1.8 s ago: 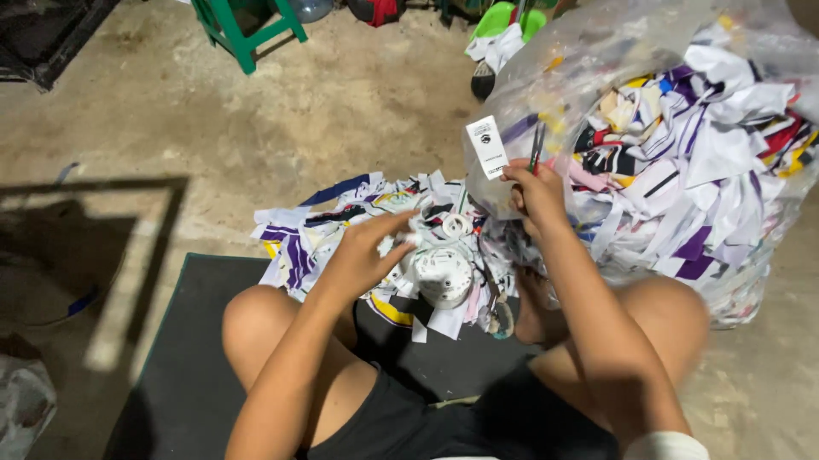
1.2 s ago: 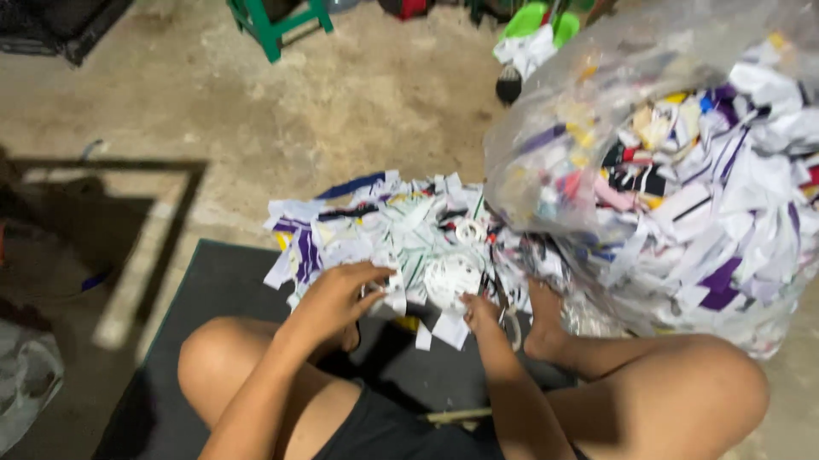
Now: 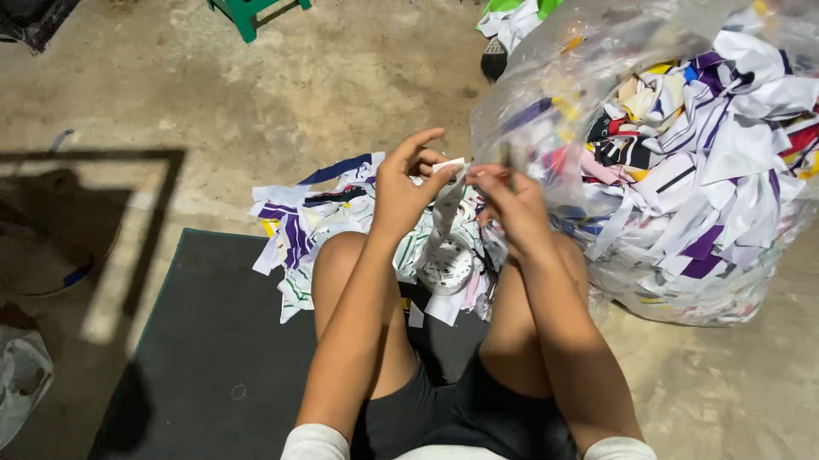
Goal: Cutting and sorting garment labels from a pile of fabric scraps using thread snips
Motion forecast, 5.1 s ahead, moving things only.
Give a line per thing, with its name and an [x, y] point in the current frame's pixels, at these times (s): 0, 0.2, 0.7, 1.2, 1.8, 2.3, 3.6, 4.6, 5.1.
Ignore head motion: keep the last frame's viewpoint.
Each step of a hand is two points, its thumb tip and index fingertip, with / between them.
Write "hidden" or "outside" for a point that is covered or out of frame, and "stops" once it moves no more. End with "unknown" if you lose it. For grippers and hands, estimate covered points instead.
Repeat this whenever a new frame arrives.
green-handled thread snips: [507, 166] [481, 189] [511, 171] [583, 172] [559, 161] [547, 166] [468, 226] [511, 188] [509, 188]
white printed label strip: [449, 189] [451, 189] [467, 188] [464, 171] [471, 197] [494, 197] [429, 214] [455, 201] [433, 190]
left hand: [456, 170]/[443, 132] [465, 175]/[455, 139] [468, 210]/[458, 148] [371, 169]/[353, 121] [396, 177]/[383, 149] [481, 219]/[481, 168] [389, 151]/[386, 136] [459, 193]/[456, 170] [450, 181]/[443, 158]
right hand: [482, 174]/[475, 170] [455, 197]/[459, 189] [471, 175]/[481, 178] [544, 152]/[551, 164] [521, 170]/[529, 180] [508, 174]/[514, 181] [453, 238]/[452, 235] [478, 200]/[488, 191] [492, 194]/[485, 192]

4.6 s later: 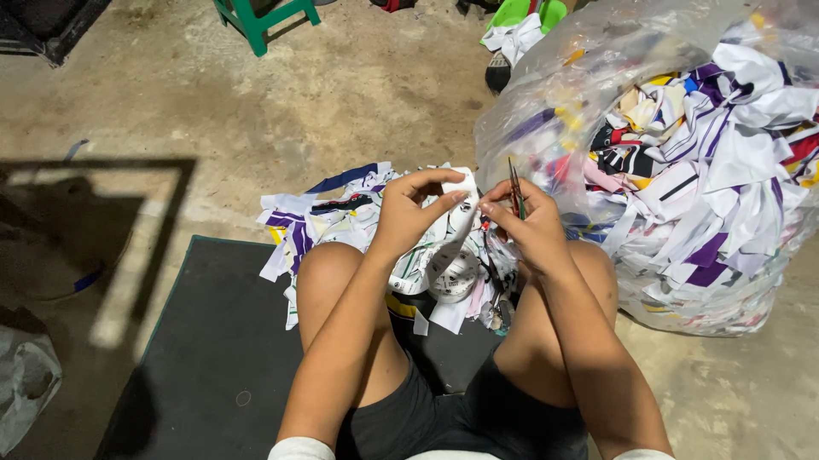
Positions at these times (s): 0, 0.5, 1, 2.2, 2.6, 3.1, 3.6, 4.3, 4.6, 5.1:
green-handled thread snips: [516, 192] [513, 191] [495, 195] [519, 192] [508, 198] [495, 216] stops
white printed label strip: [461, 204] [440, 193] [452, 203] [452, 199] [455, 196] [469, 206] stops
left hand: [464, 196]/[462, 174] [455, 184]/[449, 162] [467, 198]/[464, 188] [465, 205]/[462, 182] [466, 209]/[465, 172] [479, 222]/[481, 184] [478, 225]/[481, 189] stops
right hand: [483, 204]/[493, 195] [496, 198]/[489, 195] [509, 207]/[490, 188] [505, 205]/[507, 189] [500, 208]/[512, 206] [497, 212]/[509, 218] stops

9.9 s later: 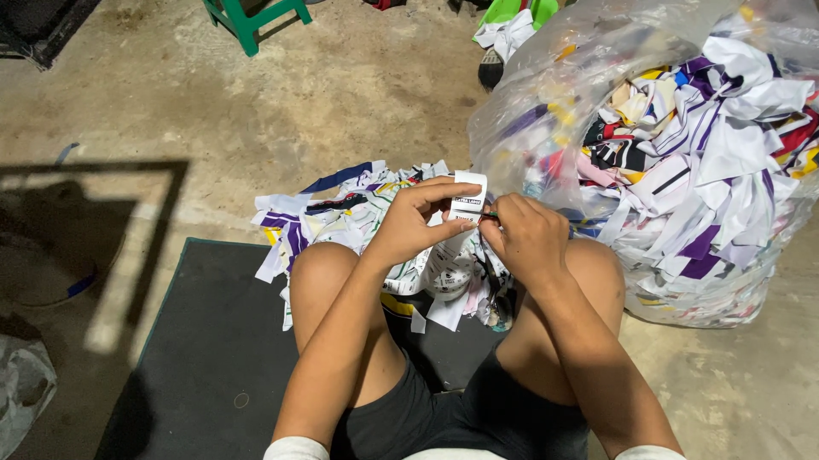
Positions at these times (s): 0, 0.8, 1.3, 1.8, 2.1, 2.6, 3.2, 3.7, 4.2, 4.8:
green-handled thread snips: [489, 215] [486, 214] [527, 192] [528, 191] [526, 189] [503, 157] [464, 255] [467, 257] [467, 237] [495, 168]
white printed label strip: [466, 208] [467, 211] [461, 218] [454, 236] [444, 234] [431, 222] [413, 211] [413, 210] [415, 206] [436, 205]
white garment label: hidden hidden [470, 180] [475, 183] [473, 189] [464, 159] hidden hidden hidden hidden
left hand: [472, 224]/[476, 188] [474, 226]/[479, 189] [473, 224]/[474, 179] [475, 225]/[474, 172] [464, 218]/[460, 166] [446, 202]/[440, 173] [425, 186]/[417, 168] [424, 184]/[419, 168] [425, 184]/[421, 175] [448, 192]/[442, 183]
right hand: [489, 210]/[501, 219] [488, 211]/[497, 219] [498, 197]/[502, 181] [494, 207]/[497, 201] [492, 208]/[495, 201] [478, 174]/[481, 173] [455, 263]/[456, 265] [452, 270]/[456, 272] [456, 244]/[462, 249] [465, 199]/[463, 172]

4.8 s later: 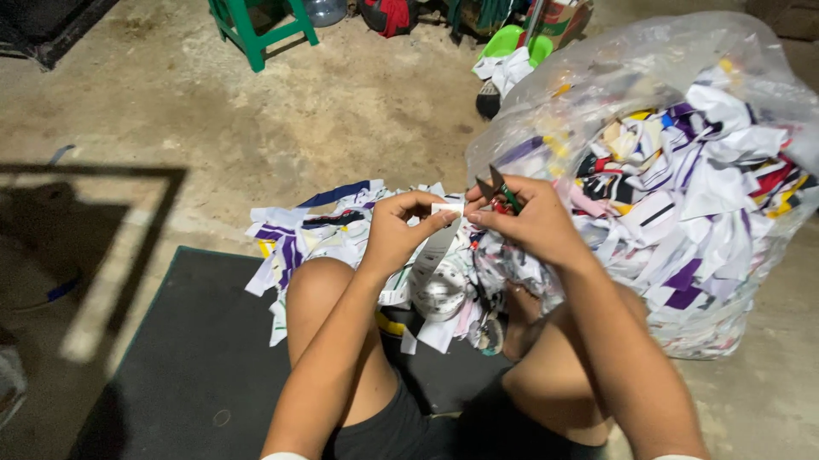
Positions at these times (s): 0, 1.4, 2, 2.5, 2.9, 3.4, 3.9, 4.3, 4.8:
green-handled thread snips: [500, 193] [492, 197] [478, 206] [478, 206] [478, 207] [477, 207] [478, 206] [479, 204] [477, 212]
left hand: [455, 214]/[449, 204] [451, 204]/[459, 200] [459, 211]/[470, 208] [459, 212]/[471, 212] [458, 212]/[471, 213] [457, 209]/[470, 210] [459, 210]/[471, 210] [461, 213]/[474, 213] [462, 216]/[477, 223]
right hand: [470, 221]/[470, 195] [503, 203]/[487, 187] [492, 213]/[481, 195] stops

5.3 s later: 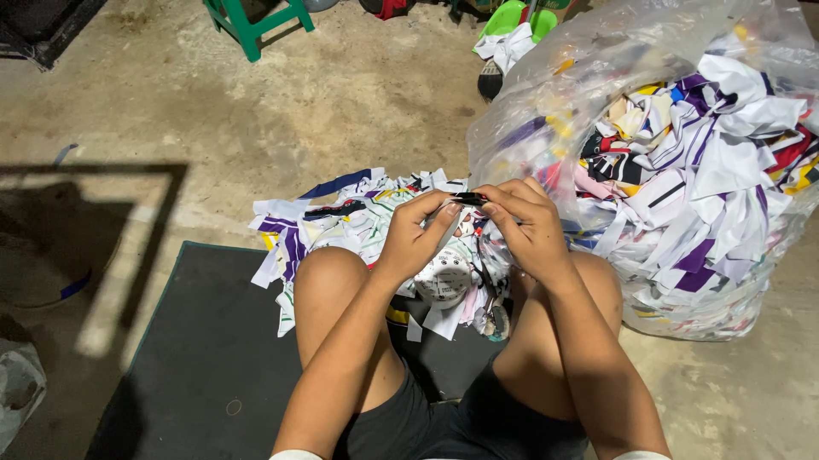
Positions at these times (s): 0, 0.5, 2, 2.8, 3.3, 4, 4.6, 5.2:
green-handled thread snips: [471, 198] [471, 198] [507, 210] [473, 192] [469, 198] stops
left hand: [455, 202]/[469, 210] [457, 203]/[469, 213] [461, 204]/[470, 204] [457, 201]/[466, 200] stops
right hand: [486, 203]/[475, 189] [485, 202]/[473, 189] [478, 212]/[480, 208] [490, 201]/[475, 184] stops

